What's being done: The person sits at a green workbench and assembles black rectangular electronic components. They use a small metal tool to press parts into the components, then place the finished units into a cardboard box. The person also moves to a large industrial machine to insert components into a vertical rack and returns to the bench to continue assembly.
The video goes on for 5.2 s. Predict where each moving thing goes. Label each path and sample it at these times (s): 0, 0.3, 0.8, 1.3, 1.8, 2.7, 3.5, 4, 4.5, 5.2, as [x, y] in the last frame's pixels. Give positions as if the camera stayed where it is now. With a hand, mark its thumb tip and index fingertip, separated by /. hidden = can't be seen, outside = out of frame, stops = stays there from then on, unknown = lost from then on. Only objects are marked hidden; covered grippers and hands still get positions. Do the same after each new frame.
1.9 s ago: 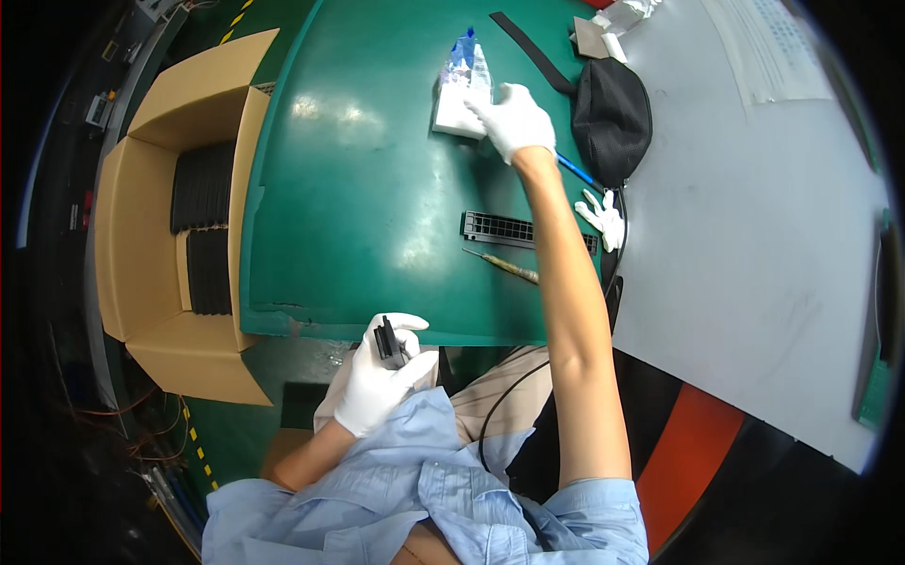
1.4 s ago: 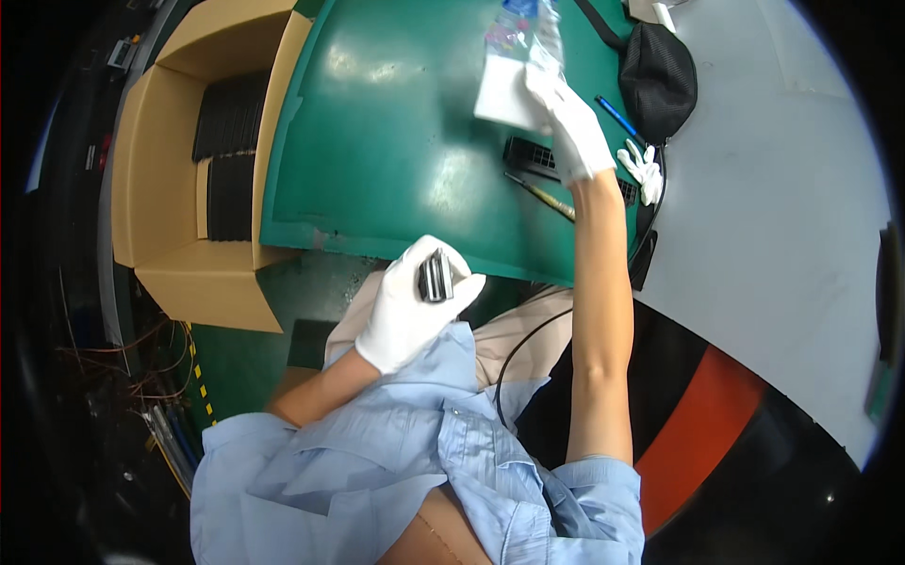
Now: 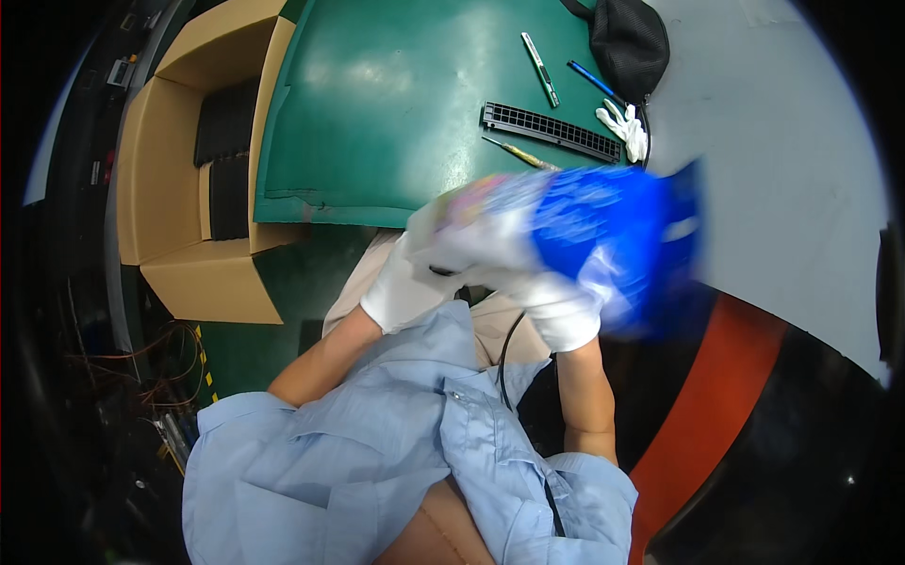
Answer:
blue and white tissue pack: [549, 233] [533, 179] [535, 128] [457, 35] [461, 48] stops
green utility knife: [539, 69] [539, 69] [539, 69] [539, 69] [541, 44] [478, 61] stops
yellow-handled metal scraper: [526, 157] [526, 157] [526, 157] [526, 157] [526, 157] [518, 154] [483, 300] [467, 352] [432, 327] [421, 364]
long black plastic grille: [443, 270] [450, 263] [420, 244] [404, 130] [397, 138] [419, 270] [354, 284] [410, 248] [414, 281] [409, 281]
left hand: [474, 262]/[460, 217] [477, 272]/[466, 250] [454, 245]/[437, 241] [442, 113]/[444, 56] [442, 121]/[449, 74] [468, 288]/[456, 260] [404, 297]/[433, 273] [398, 226]/[405, 205] [431, 238]/[447, 253] [426, 237]/[430, 264]
right hand: [497, 245]/[519, 205] [475, 242]/[508, 207] [507, 167]/[524, 159] [461, 64]/[482, 70] [539, 66]/[552, 59] [533, 161]/[536, 143] [482, 278]/[478, 281] [424, 323]/[440, 315] [438, 321]/[450, 317] [443, 362]/[438, 359]

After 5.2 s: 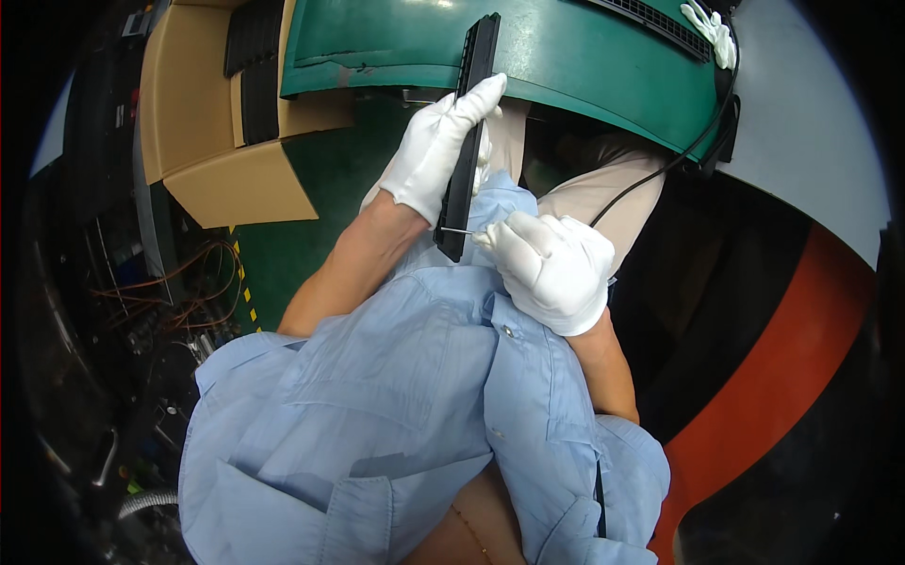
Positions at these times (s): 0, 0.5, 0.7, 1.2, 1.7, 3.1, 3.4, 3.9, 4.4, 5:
yellow-handled metal scraper: [479, 236] [469, 265] [482, 250] [463, 282] [481, 262] [594, 119] [615, 134] [555, 172] [561, 165] [546, 253]
long black plastic grille: [468, 138] [461, 139] [467, 143] [457, 169] [471, 211] [487, 210] [515, 174] [499, 195] stops
left hand: [493, 83]/[497, 121] [486, 81]/[490, 118] [492, 86]/[493, 122] [446, 100]/[478, 155] [456, 156]/[484, 216] [474, 167]/[480, 240] [492, 88]/[541, 152] [483, 90]/[494, 189] [479, 88]/[492, 184] [500, 103]/[494, 185]
right hand: [506, 244]/[502, 238] [485, 273]/[487, 262] [490, 249]/[501, 242] [472, 284]/[484, 276] [484, 262]/[506, 272] [575, 134]/[591, 138] [521, 127]/[535, 92] [549, 177]/[568, 169] [571, 192]/[567, 160] [559, 253]/[560, 239]

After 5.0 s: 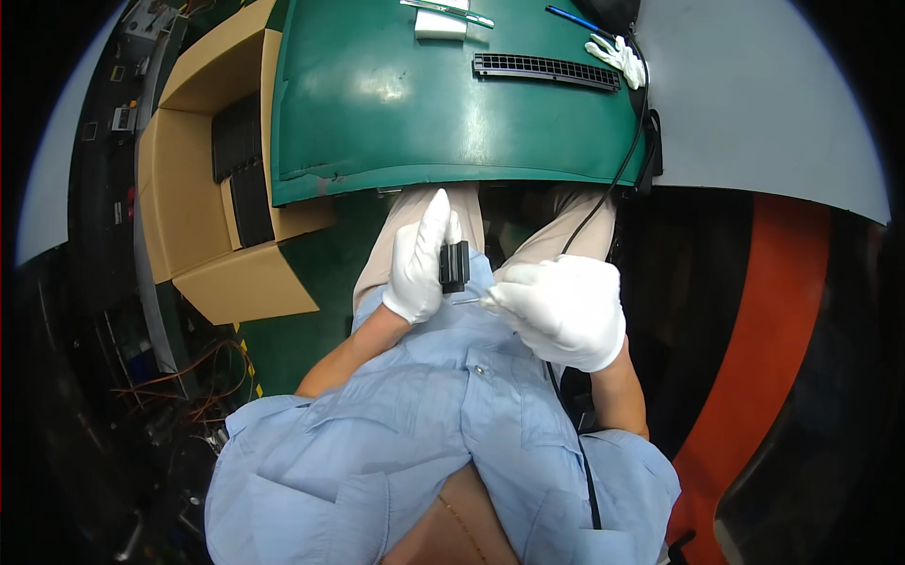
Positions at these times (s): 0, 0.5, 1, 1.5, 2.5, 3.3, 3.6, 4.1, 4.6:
yellow-handled metal scraper: [485, 299] [486, 237] [537, 299] [437, 226] [439, 290] [487, 169] [509, 146] [484, 200] [585, 220]
long black plastic grille: [454, 266] [453, 278] [443, 175] [419, 203] [422, 218] [440, 282] [391, 191] [339, 116] [339, 116]
long black plastic grille: [547, 69] [547, 69] [547, 69] [547, 69] [547, 69] [547, 69] [547, 69] [547, 69] [534, 105]
left hand: [437, 195]/[448, 258] [423, 202]/[452, 270] [361, 96]/[296, 66] [422, 136]/[446, 152] [401, 152]/[443, 186] [421, 234]/[449, 293] [418, 160]/[398, 148] [471, 74]/[461, 38] [493, 137]/[493, 102]
right hand: [509, 298]/[501, 287] [501, 255]/[495, 237] [483, 260]/[495, 239] [449, 229]/[454, 224] [452, 294]/[451, 284] [495, 172]/[506, 167] [510, 156]/[507, 152] [489, 215]/[487, 201] [597, 218]/[571, 211]

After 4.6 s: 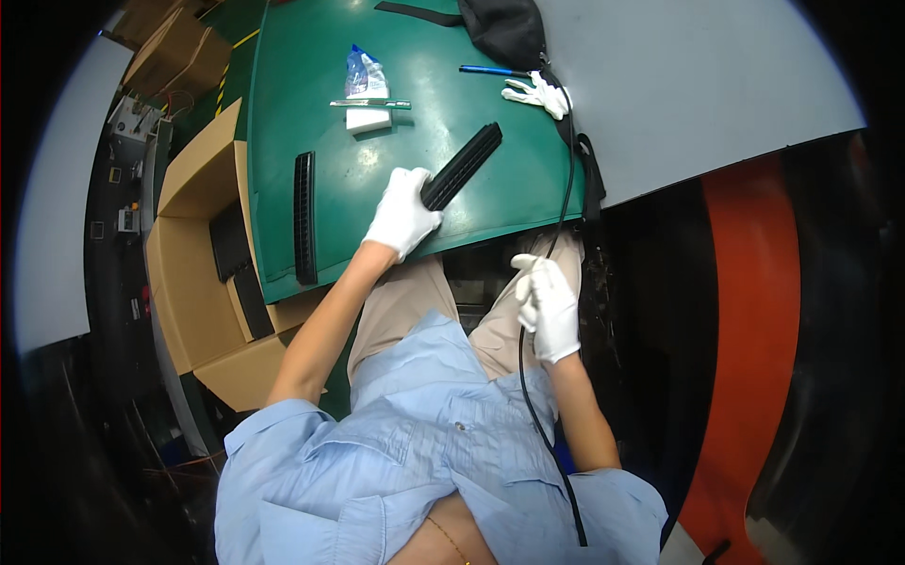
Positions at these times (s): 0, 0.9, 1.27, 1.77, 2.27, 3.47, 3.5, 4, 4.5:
yellow-handled metal scraper: [530, 268] [416, 339] [400, 317] [404, 362] [406, 387] [422, 273] [423, 269] [410, 318] [417, 319]
long black plastic grille: [452, 177] [375, 294] [391, 313] [383, 306] [372, 292] [401, 358] [402, 358] [377, 302] [393, 331]
left hand: [436, 213]/[428, 180] [357, 246]/[386, 245] [384, 259]/[413, 275] [379, 254]/[401, 270] [366, 241]/[391, 257] [377, 322]/[414, 363] [378, 322]/[415, 363] [343, 252]/[398, 294] [357, 276]/[399, 329]
right hand: [540, 264]/[516, 263] [407, 341]/[419, 306] [411, 321]/[414, 315] [422, 362]/[419, 357] [417, 383]/[419, 378] [432, 275]/[441, 272] [433, 272]/[443, 268] [374, 330]/[383, 270] [433, 321]/[434, 313]

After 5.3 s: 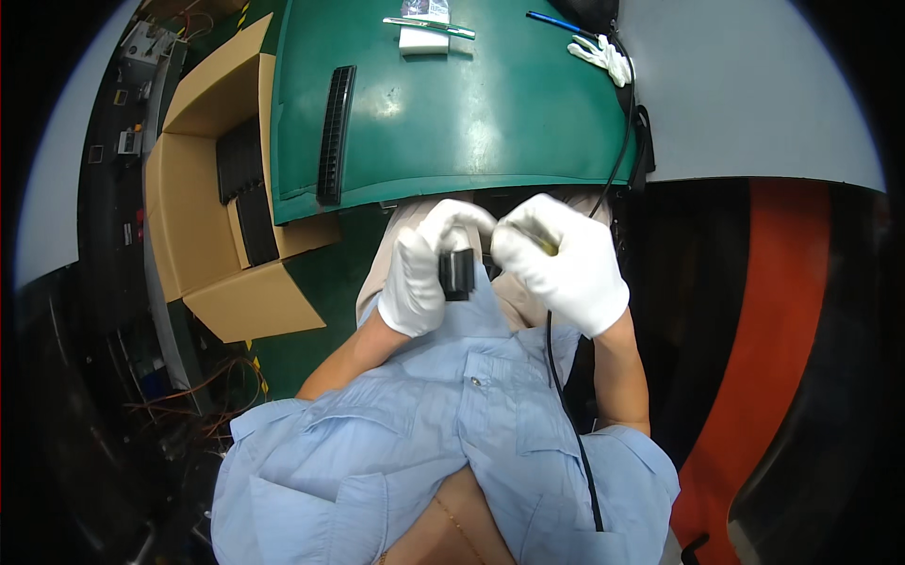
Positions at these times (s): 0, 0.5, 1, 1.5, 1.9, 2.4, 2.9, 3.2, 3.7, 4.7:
yellow-handled metal scraper: [544, 246] [507, 289] [431, 235] [440, 312] [438, 275] [476, 208] [514, 154] [506, 165] [490, 99] [567, 96]
long black plastic grille: [457, 273] [430, 171] [412, 208] [393, 193] [416, 241] [439, 286] [415, 262] [416, 267] [408, 262] [385, 213]
left hand: [453, 243]/[482, 220] [369, 125]/[370, 111] [418, 140]/[443, 162] [387, 124]/[418, 148] [388, 181]/[427, 227] [408, 237]/[431, 311] [397, 205]/[429, 257] [405, 209]/[435, 256] [383, 197]/[439, 244] [358, 183]/[420, 150]
right hand: [487, 245]/[503, 235] [453, 254]/[470, 229] [444, 236]/[448, 233] [442, 317]/[443, 307] [455, 281]/[448, 273] [486, 212]/[496, 205] [517, 157]/[516, 164] [491, 180]/[490, 176] [468, 102]/[487, 93] [398, 300]/[431, 274]

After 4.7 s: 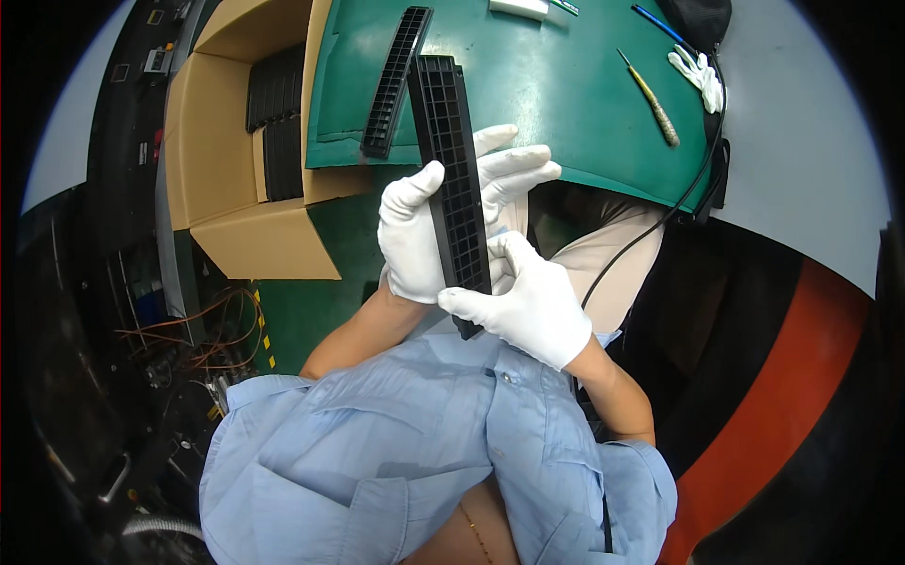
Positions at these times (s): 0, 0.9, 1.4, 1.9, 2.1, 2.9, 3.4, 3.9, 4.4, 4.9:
long black plastic grille: [394, 81] [387, 85] [454, 102] [498, 188] [503, 188] [495, 229] [493, 231] [493, 229] [484, 210] [475, 217]
long black plastic grille: [454, 191] [509, 195] [507, 195] [505, 204] [503, 195] [492, 234] [489, 236] [488, 237] [470, 222] [459, 229]
left hand: [434, 152]/[512, 129] [398, 107]/[368, 85] [422, 154]/[443, 101] [486, 174]/[535, 166] [457, 141]/[455, 89] [433, 124]/[433, 116] [430, 129]/[433, 118] [423, 126]/[429, 110] [391, 117]/[432, 109] [374, 123]/[427, 106]
right hand: [448, 293]/[485, 266] [509, 244]/[507, 243] [537, 215]/[510, 225] [531, 222]/[511, 224] [525, 242]/[515, 228] [593, 218]/[506, 230] [597, 220]/[505, 231] [581, 226]/[499, 234] [495, 305]/[516, 243] [499, 311]/[525, 237]

